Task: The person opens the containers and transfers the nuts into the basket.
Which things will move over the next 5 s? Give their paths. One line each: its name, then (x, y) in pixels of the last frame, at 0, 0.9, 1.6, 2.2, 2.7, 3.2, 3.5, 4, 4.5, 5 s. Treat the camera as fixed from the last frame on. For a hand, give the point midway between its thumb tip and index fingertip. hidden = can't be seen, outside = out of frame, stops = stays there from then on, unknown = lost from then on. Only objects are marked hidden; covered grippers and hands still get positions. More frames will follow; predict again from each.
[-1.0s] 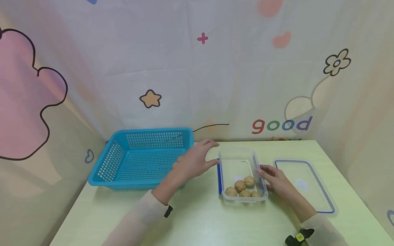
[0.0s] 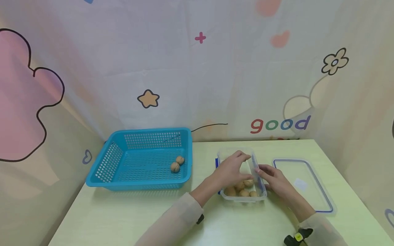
light brown walnut: (249, 183) (248, 180) (249, 181) (249, 181) (249, 181) (250, 178) (250, 177) (239, 166) (220, 159) (204, 155)
left hand: (250, 164) (251, 175) (251, 177) (250, 178) (250, 178) (250, 175) (251, 174) (240, 164) (222, 158) (208, 154)
right hand: (254, 164) (253, 164) (254, 163) (252, 155) stops

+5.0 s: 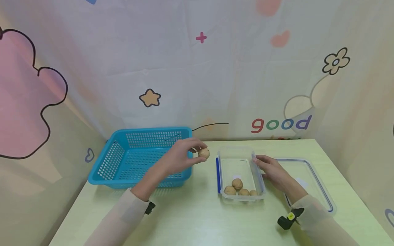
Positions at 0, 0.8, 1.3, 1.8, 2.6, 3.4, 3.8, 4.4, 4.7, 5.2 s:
light brown walnut: (204, 154) (181, 146) (173, 145) (172, 149) hidden (170, 156) stops
left hand: (208, 153) (186, 145) (179, 144) (178, 147) unknown

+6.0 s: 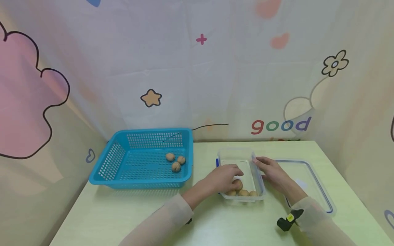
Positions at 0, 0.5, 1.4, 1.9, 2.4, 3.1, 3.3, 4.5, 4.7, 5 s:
brown walnut: (238, 184) (238, 184) (238, 185) (237, 185) (237, 180) (222, 168) (212, 164) (180, 141) stops
left hand: (240, 176) (240, 178) (240, 180) (240, 180) (240, 175) (225, 166) (216, 162) (186, 139) stops

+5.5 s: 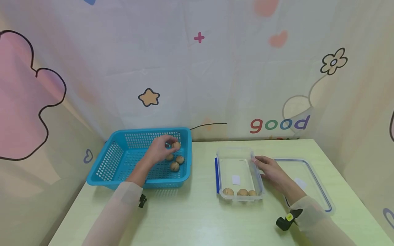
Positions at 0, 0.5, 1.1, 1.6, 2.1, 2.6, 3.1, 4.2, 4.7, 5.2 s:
left hand: (182, 143) (181, 144) (180, 143) (194, 140) (215, 151) (229, 168) (231, 178) (234, 182) stops

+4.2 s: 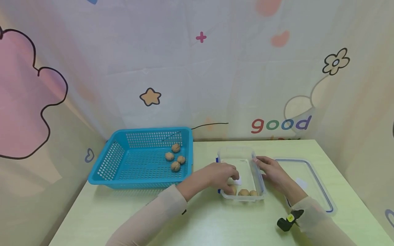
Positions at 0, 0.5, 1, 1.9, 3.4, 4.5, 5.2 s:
light brown walnut: (231, 191) (233, 190) (233, 189) (233, 180) (198, 157) (173, 149) (171, 153)
left hand: (235, 182) (235, 184) (235, 185) (235, 178) (203, 155) (179, 148) (178, 151)

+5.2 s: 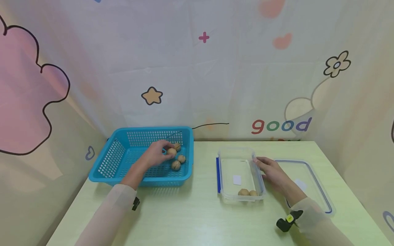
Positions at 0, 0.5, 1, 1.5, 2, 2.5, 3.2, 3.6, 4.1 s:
left hand: (179, 150) (180, 149) (194, 147) (226, 158) (241, 174) (246, 183) (244, 187) stops

